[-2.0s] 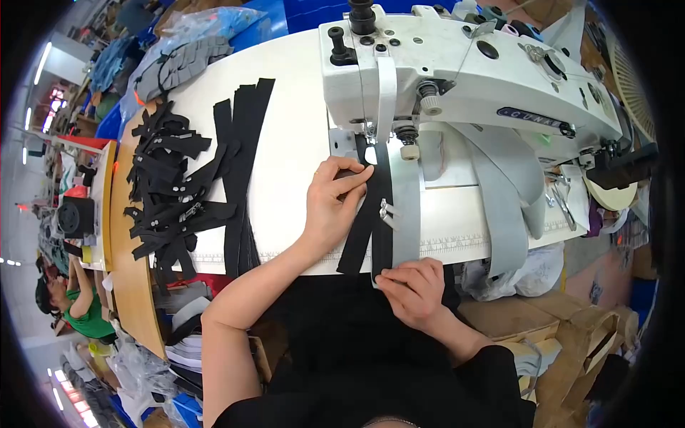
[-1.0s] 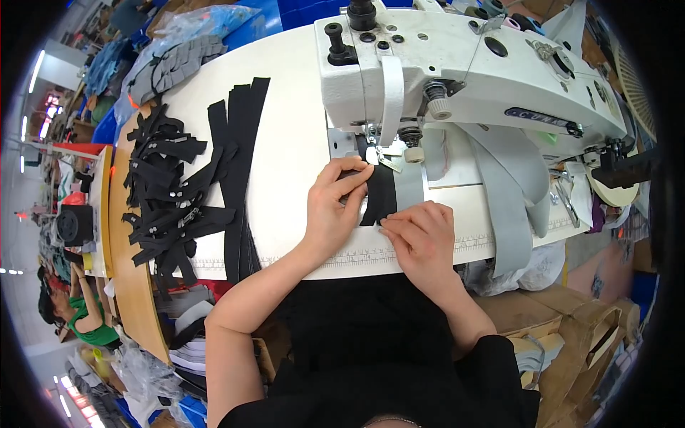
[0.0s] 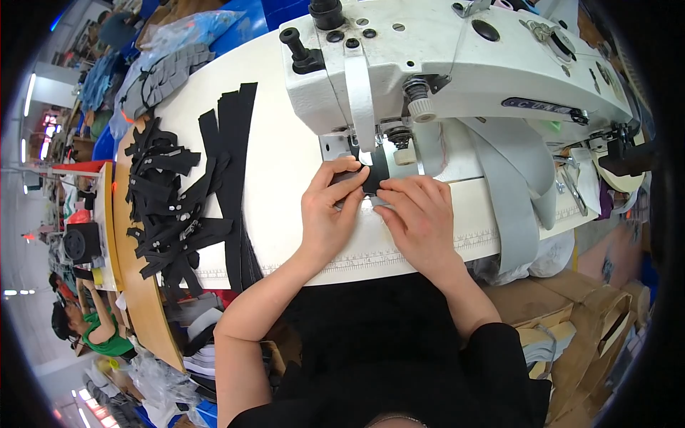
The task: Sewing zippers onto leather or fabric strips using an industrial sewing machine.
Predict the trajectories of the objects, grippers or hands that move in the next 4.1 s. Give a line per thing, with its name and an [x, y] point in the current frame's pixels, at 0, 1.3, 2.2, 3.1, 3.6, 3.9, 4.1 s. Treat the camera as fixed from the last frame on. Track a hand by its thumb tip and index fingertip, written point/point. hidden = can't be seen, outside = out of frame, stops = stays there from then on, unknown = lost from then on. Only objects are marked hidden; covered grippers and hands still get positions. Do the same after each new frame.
gray leather strip: [527, 156] [527, 156] [513, 175] [401, 244] [393, 247] [394, 253] [387, 248]
black zipper with metal pulls: hidden hidden hidden hidden [199, 194] [234, 183] [224, 235]
left hand: [361, 190]/[368, 169] [335, 151]/[342, 138] [293, 119]/[304, 161] [402, 227]/[412, 211] [222, 184]/[209, 179] [238, 188]/[232, 183] [284, 212]/[282, 204]
right hand: [384, 209]/[386, 196] [398, 206]/[398, 200] [527, 204]/[542, 181] [418, 216]/[438, 175] [396, 197]/[405, 193] [402, 200]/[409, 195] [393, 198]/[400, 195]

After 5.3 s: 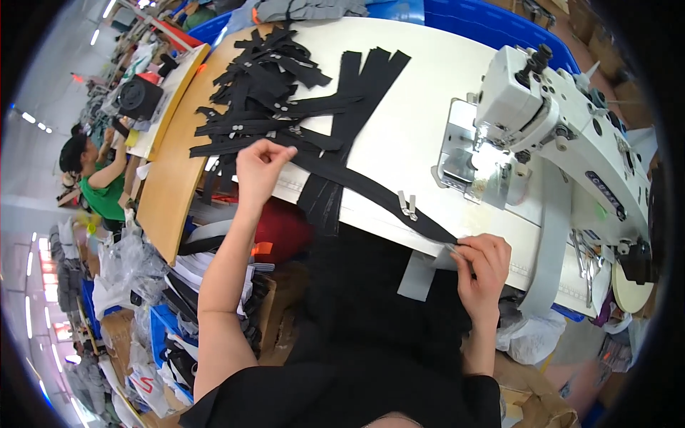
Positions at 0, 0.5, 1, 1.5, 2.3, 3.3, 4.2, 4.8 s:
gray leather strip: [428, 267] [416, 275] [472, 256] [532, 339] [468, 403] [488, 265] [478, 239] [479, 240]
black zipper with metal pulls: [369, 190] [363, 192] [464, 280] [508, 352] [461, 377] [456, 267] [463, 229] [467, 226]
left hand: [294, 149]/[285, 155] [297, 148]/[286, 145] [440, 290]/[441, 278] [480, 306]/[492, 284] [477, 293]/[471, 280] [461, 240]/[465, 236] [455, 201]/[459, 180] [454, 199]/[458, 180]
right hand: [455, 255]/[461, 252] [440, 271]/[445, 268] [487, 241]/[493, 241] [525, 301]/[532, 286] [525, 336]/[557, 323] [483, 250]/[495, 255] [479, 172]/[487, 173] [483, 166]/[495, 161]

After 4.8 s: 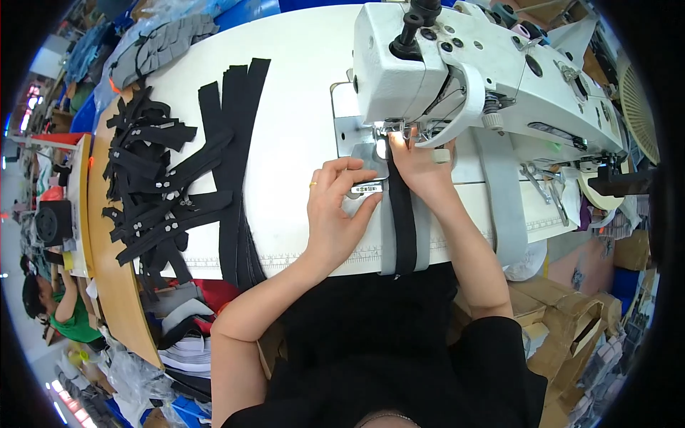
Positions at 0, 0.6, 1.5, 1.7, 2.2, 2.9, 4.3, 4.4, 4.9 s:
gray leather strip: [421, 225] [422, 218] [424, 211] stops
black fabric strip: [238, 171] [243, 148] [268, 166] [316, 193] [375, 251] [391, 246] [384, 224] stops
left hand: [376, 199]/[371, 178] [264, 144]/[257, 129] [289, 170]/[258, 148] [311, 162]/[282, 151] [360, 199]/[360, 194] [381, 205]/[388, 194] [365, 199]/[376, 166] [365, 199]/[376, 165] [362, 188]/[372, 157]
right hand: [396, 139]/[407, 127] [395, 142]/[410, 132] [308, 247]/[319, 200] [327, 239]/[317, 241] [384, 246]/[399, 225] [389, 226]/[394, 229] [386, 180]/[392, 183] [386, 179]/[391, 182] [385, 168]/[391, 171]

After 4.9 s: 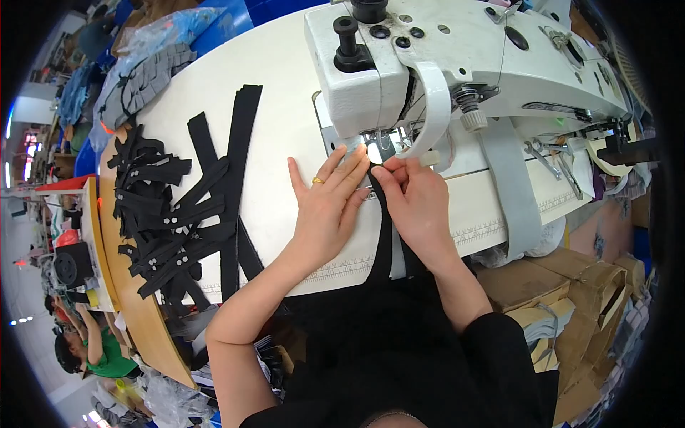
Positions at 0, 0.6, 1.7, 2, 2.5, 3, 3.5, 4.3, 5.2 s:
gray leather strip: [399, 246] [427, 242] [425, 235] [426, 235] [426, 236] [426, 241] [423, 242] [409, 189] [409, 189]
black zipper with metal pulls: [411, 255] [411, 240] [407, 231] [406, 232] [407, 231] [408, 234] [407, 236] [403, 227] [393, 230]
black fabric strip: [384, 230] [382, 224] [378, 222] [379, 221] [380, 223] [381, 225] [379, 223] [375, 228] [360, 249]
left hand: [362, 195]/[366, 162] [355, 145]/[349, 136] [371, 182]/[362, 168] [371, 183]/[359, 162] [381, 196]/[363, 157] [381, 195]/[361, 160] [379, 190]/[360, 157] [364, 208]/[343, 195] [340, 262]/[358, 268]
right hand: [381, 171]/[389, 172] [404, 201]/[382, 180] [403, 188]/[394, 168] [398, 177]/[390, 155] [399, 182]/[390, 160] [399, 183]/[392, 164] [399, 184]/[399, 176] [419, 226]/[420, 214] [397, 292]/[414, 295]

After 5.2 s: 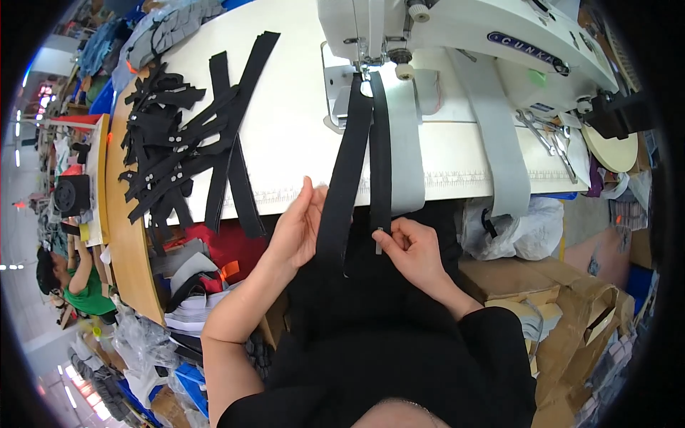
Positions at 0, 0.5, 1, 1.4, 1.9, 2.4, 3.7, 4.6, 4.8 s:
gray leather strip: [405, 150] [405, 150] [405, 150] [405, 150] [404, 167] [396, 157] [399, 171] [405, 177] [406, 179]
black zipper with metal pulls: [381, 171] [385, 177] [385, 199] [386, 200] [387, 197] [384, 199] [381, 202] [385, 208] [385, 208]
black fabric strip: [345, 177] [360, 180] [359, 191] [360, 192] [361, 198] [357, 198] [352, 200] [355, 203] [357, 204]
left hand: [323, 186]/[340, 196] [379, 221]/[377, 225] [375, 212]/[378, 227] [379, 219]/[380, 232] [391, 255]/[381, 253] [382, 251]/[372, 261] [382, 255]/[370, 264] [386, 253]/[375, 266] [387, 252]/[376, 264]
right hand: [378, 235]/[395, 242] [382, 234]/[388, 238] [385, 247]/[384, 249] [386, 247]/[387, 249] [392, 268]/[387, 277] [381, 256]/[388, 241] [388, 276]/[404, 277] [385, 285]/[396, 287] [387, 284]/[396, 285]

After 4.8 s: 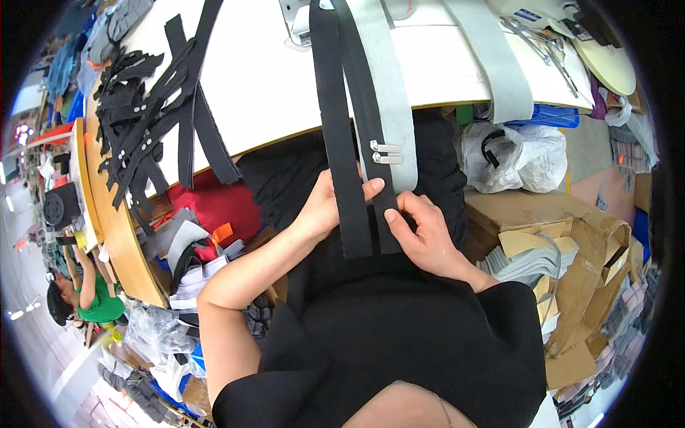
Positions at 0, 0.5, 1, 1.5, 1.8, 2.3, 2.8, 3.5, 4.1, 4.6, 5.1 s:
gray leather strip: [393, 107] [392, 111] [396, 132] [398, 129] [394, 116] [389, 109] [387, 99] [392, 91] [387, 83] [383, 84] [378, 69]
black zipper with metal pulls: [370, 128] [369, 130] [368, 144] [369, 139] [368, 131] [364, 122] [363, 120] [371, 125] [367, 124] [363, 115] [357, 94]
black fabric strip: [337, 128] [337, 130] [336, 146] [335, 142] [331, 132] [329, 117] [332, 99] [351, 64] [345, 68] [337, 70] [334, 85]
left hand: [380, 177]/[370, 193] [377, 184]/[362, 205] [388, 212]/[378, 218] [388, 213]/[375, 218] [374, 157]/[374, 168] [361, 135]/[364, 150] [321, 121]/[320, 109] [325, 39]/[333, 27] [323, 40]/[334, 23] [320, 43]/[329, 22] [322, 42]/[327, 22]
right hand: [386, 215]/[397, 216] [381, 217]/[395, 221] [393, 240]/[406, 237] [400, 250]/[389, 239] [399, 252]/[392, 245] [395, 252]/[388, 247] [391, 247]/[381, 240] [390, 239]/[382, 231] [388, 237]/[377, 229] [384, 229]/[374, 221] [375, 199]/[366, 187]

